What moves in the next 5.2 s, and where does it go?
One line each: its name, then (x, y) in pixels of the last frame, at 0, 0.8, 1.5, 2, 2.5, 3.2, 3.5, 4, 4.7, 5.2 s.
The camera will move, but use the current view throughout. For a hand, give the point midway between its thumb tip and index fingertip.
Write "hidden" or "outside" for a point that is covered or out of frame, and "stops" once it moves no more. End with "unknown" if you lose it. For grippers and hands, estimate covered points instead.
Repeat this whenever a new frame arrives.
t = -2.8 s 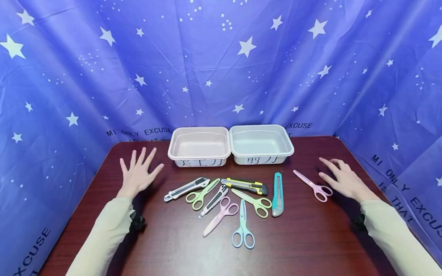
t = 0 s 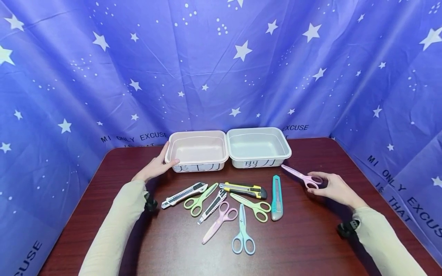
pink scissors: (303, 177) (296, 170) (281, 157) (267, 147) (260, 144) (253, 146) (253, 148) (251, 152) stops
right hand: (313, 183) (306, 176) (291, 163) (277, 151) (268, 146) (260, 149) (260, 149) (259, 149) (261, 148) (265, 152)

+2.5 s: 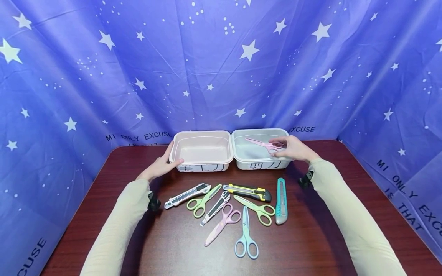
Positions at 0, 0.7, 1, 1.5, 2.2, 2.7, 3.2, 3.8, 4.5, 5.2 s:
pink scissors: (265, 146) (259, 148) (258, 149) (255, 153) stops
right hand: (273, 148) (265, 150) (265, 151) (264, 151) (267, 149) (270, 154) (276, 159) (284, 164) (287, 184) (290, 197)

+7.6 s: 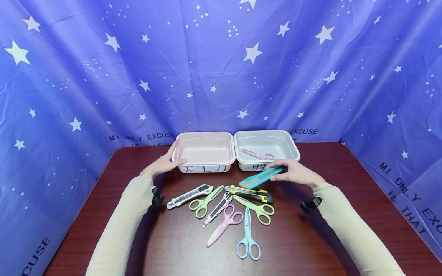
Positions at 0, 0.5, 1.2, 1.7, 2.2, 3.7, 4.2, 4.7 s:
teal utility knife: (262, 177) (249, 168) (238, 153) (227, 142) (214, 136) (201, 160) (208, 158) (208, 158)
right hand: (272, 175) (259, 167) (247, 152) (236, 141) (224, 135) (207, 154) (209, 152) (218, 158)

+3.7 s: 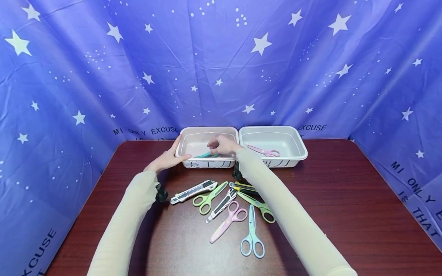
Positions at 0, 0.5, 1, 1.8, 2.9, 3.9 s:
yellow and black utility knife: (245, 189) (245, 189) (245, 189) (245, 189) (245, 189) (254, 189)
right hand: (211, 150) (213, 148) (223, 154) (237, 172) (258, 186) (267, 193)

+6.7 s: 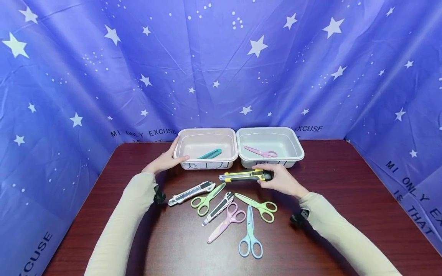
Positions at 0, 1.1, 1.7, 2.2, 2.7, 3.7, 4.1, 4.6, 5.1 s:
yellow and black utility knife: (246, 176) (228, 154) (215, 149) (209, 152) (208, 155) (215, 158) stops
right hand: (259, 176) (240, 154) (227, 149) (217, 151) (216, 153) (225, 150) (233, 158) (243, 165) (250, 177)

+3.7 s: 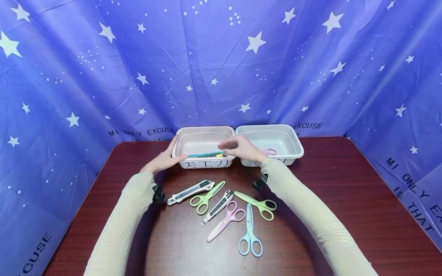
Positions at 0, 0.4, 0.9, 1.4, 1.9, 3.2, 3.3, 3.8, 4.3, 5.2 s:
light green scissors: (257, 203) (257, 203) (257, 203) (257, 203) (257, 203) (256, 201) (256, 200) (254, 196) (257, 189) (259, 178)
right hand: (224, 149) (232, 156) (242, 164) (249, 175) (254, 186) (265, 210) (265, 208) (267, 201) (269, 193) (273, 179)

